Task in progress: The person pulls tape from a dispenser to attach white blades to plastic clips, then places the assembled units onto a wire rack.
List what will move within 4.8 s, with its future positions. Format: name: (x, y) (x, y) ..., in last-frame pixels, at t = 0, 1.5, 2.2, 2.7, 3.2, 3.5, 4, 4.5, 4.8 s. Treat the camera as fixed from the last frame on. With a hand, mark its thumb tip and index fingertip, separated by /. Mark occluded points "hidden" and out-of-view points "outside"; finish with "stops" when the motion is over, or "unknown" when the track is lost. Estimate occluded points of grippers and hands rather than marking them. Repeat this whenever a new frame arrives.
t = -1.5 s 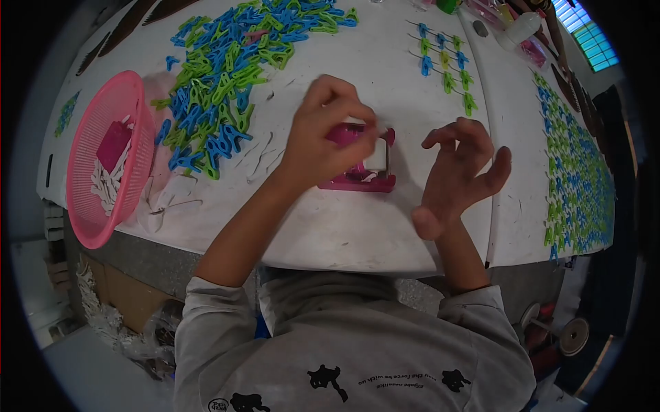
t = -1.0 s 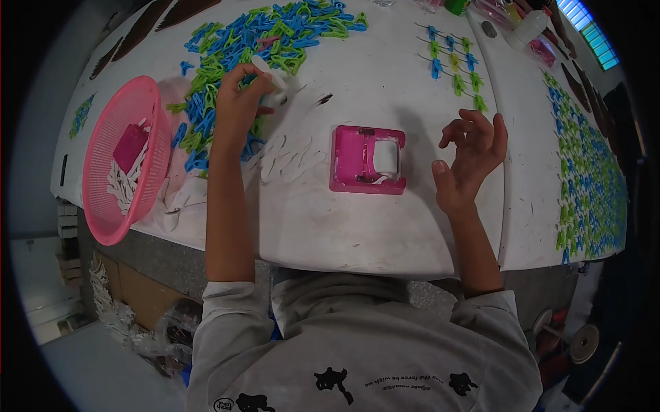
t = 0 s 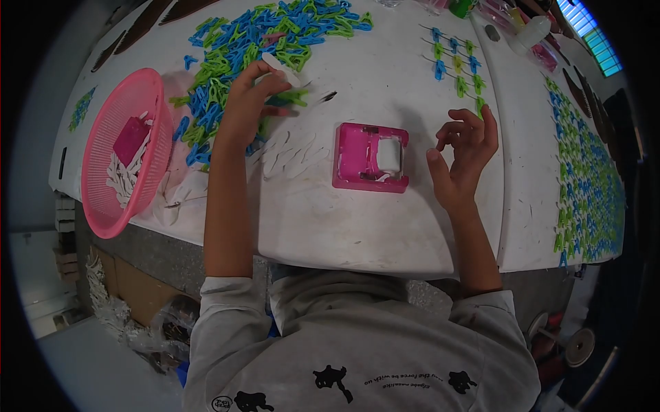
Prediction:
green plastic clip: (291, 98) (310, 104) (327, 102) (347, 91) (406, 116) (433, 114) (420, 117) (412, 116) (412, 115)
thin white blade: (280, 70) (308, 82) (315, 85) (311, 74) (352, 95) (366, 99) (382, 110) (388, 117) (389, 115)
left hand: (281, 74)/(280, 76) (306, 84)/(303, 85) (311, 87)/(309, 88) (309, 75)/(318, 69) (349, 97)/(359, 91) (356, 105)/(358, 98) (374, 113)/(374, 104) (379, 119)/(379, 107) (378, 120)/(380, 106)
right hand: (429, 149)/(482, 106) (429, 145)/(470, 100) unknown

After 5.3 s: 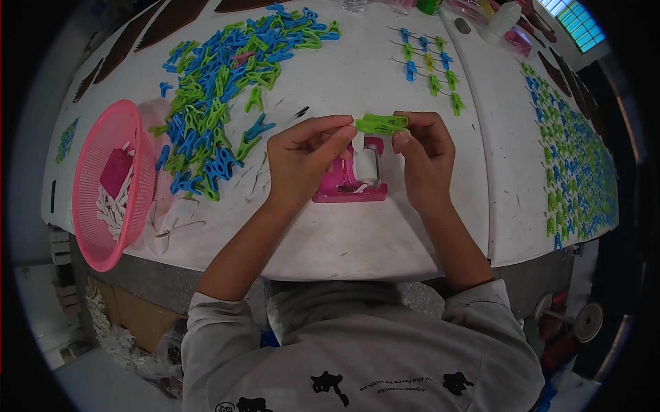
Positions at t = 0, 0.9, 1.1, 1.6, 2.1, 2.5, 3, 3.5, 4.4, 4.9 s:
green plastic clip: (381, 125) (379, 125) (386, 135) (395, 146) (388, 146) (380, 146) (379, 150) (379, 152) (397, 157) (403, 152)
thin white blade: (358, 127) (358, 127) (366, 130) (377, 144) (371, 142) (362, 143) (360, 150) (361, 154) (381, 161) (384, 154)
left hand: (349, 133)/(349, 118) (350, 133)/(349, 120) (354, 139)/(355, 124) (356, 148)/(363, 117) (330, 132)/(329, 127) stops
right hand: (397, 132)/(398, 116) (394, 135)/(391, 117) (380, 144)/(379, 122) (384, 157)/(382, 138) (377, 153)/(377, 135) (370, 152)/(368, 135) (373, 156)/(368, 141) (377, 158)/(368, 145) (396, 162)/(394, 152) (405, 158)/(403, 146)

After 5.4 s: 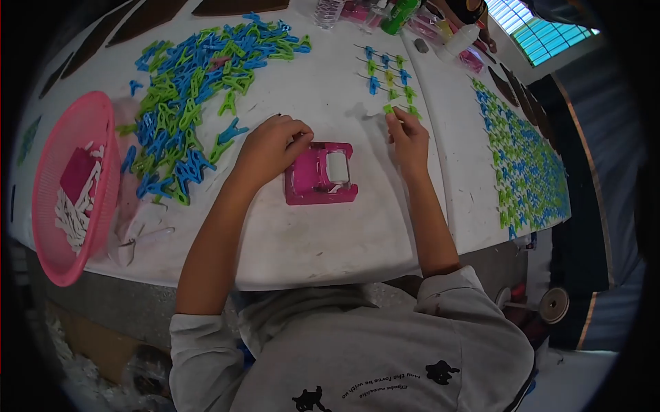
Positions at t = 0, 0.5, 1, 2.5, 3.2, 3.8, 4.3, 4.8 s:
green plastic clip: (389, 111) (381, 121) (381, 115) (376, 105) stops
thin white blade: (377, 111) (376, 116) (372, 112) (370, 98) stops
thin white blade: hidden hidden hidden hidden hidden (276, 157) (332, 153) (338, 143)
left hand: (308, 139)/(306, 135) (310, 138)/(308, 136) (311, 138)/(309, 136) (285, 119)/(283, 114) (236, 139)/(233, 120) (266, 169)/(262, 156) (327, 162)/(336, 149) (337, 154)/(338, 137)
right hand: (389, 114)/(391, 109) (381, 127)/(382, 129) (378, 121)/(386, 126) (371, 117)/(382, 124) (378, 126)/(389, 132) (367, 131)/(373, 132) (351, 161)/(346, 145) (357, 160)/(352, 143)

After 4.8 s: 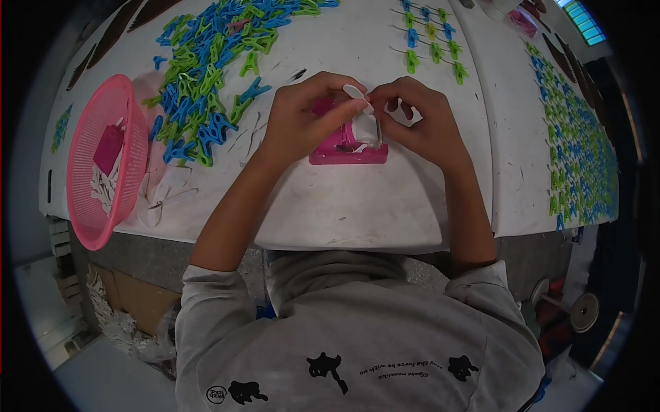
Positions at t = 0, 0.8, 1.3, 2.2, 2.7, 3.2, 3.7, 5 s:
thin white blade: (358, 97) (365, 106) (360, 105) (359, 114) (366, 117) (384, 113) (378, 109) (256, 54)
left hand: (356, 109)/(357, 90) (362, 108)/(368, 91) (354, 108)/(355, 96) (341, 115)/(337, 109) (345, 119)/(343, 109) (356, 121)/(354, 112) (362, 123)/(362, 110) (255, 57)/(255, 61)
right hand: (382, 117)/(375, 97) (376, 117)/(373, 96) (375, 118)/(371, 101) (386, 121)/(378, 106) (391, 121)/(383, 108) (401, 118)/(393, 97) (374, 113)/(366, 92) (401, 84)/(429, 39)

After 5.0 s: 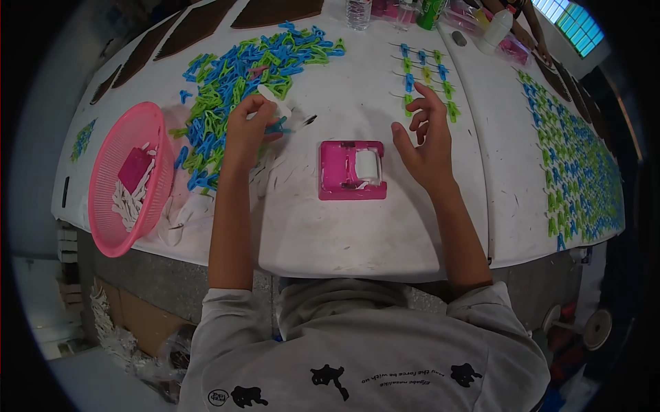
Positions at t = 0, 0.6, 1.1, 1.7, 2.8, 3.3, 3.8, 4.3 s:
blue plastic clip: (276, 127) (349, 145) (353, 149) (381, 121) (370, 129) (372, 136) (380, 140) (380, 145)
thin white blade: (274, 101) (327, 117) (333, 118) (337, 118) (353, 129) (355, 133) (364, 136) (366, 142)
left hand: (274, 103)/(273, 107) (319, 115)/(322, 113) (325, 117)/(329, 119) (332, 124)/(328, 117) (344, 135)/(345, 118) (346, 140)/(348, 123) (340, 139)/(343, 125) (328, 131)/(327, 128)
right hand: (394, 128)/(415, 86) (361, 157)/(366, 116) (359, 171)/(358, 138) (394, 123)/(388, 110) (383, 130)/(378, 119) (381, 135)/(378, 123) (369, 152)/(372, 132) (371, 153)/(373, 137)

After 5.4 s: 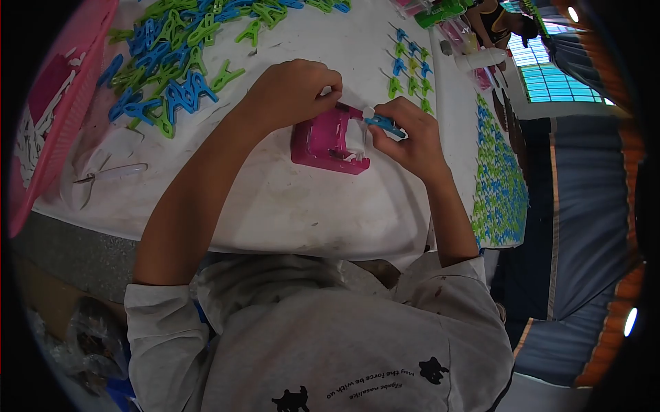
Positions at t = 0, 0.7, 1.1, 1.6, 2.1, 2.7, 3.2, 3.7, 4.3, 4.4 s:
blue plastic clip: (385, 125) (377, 128) (376, 131) (385, 137) (389, 138) (459, 112) (423, 115) (424, 113) (418, 112) (418, 113)
thin white blade: (365, 116) (358, 122) (358, 125) (369, 130) (374, 133) (444, 104) (418, 109) stops
right hand: (372, 128)/(376, 113) (371, 135)/(372, 123) (373, 139)/(374, 126) (388, 141)/(385, 130) (393, 142)/(392, 132) (447, 108)/(452, 101) (425, 118)/(423, 118) (422, 119)/(422, 122) (415, 115)/(419, 122) (416, 114)/(418, 122)

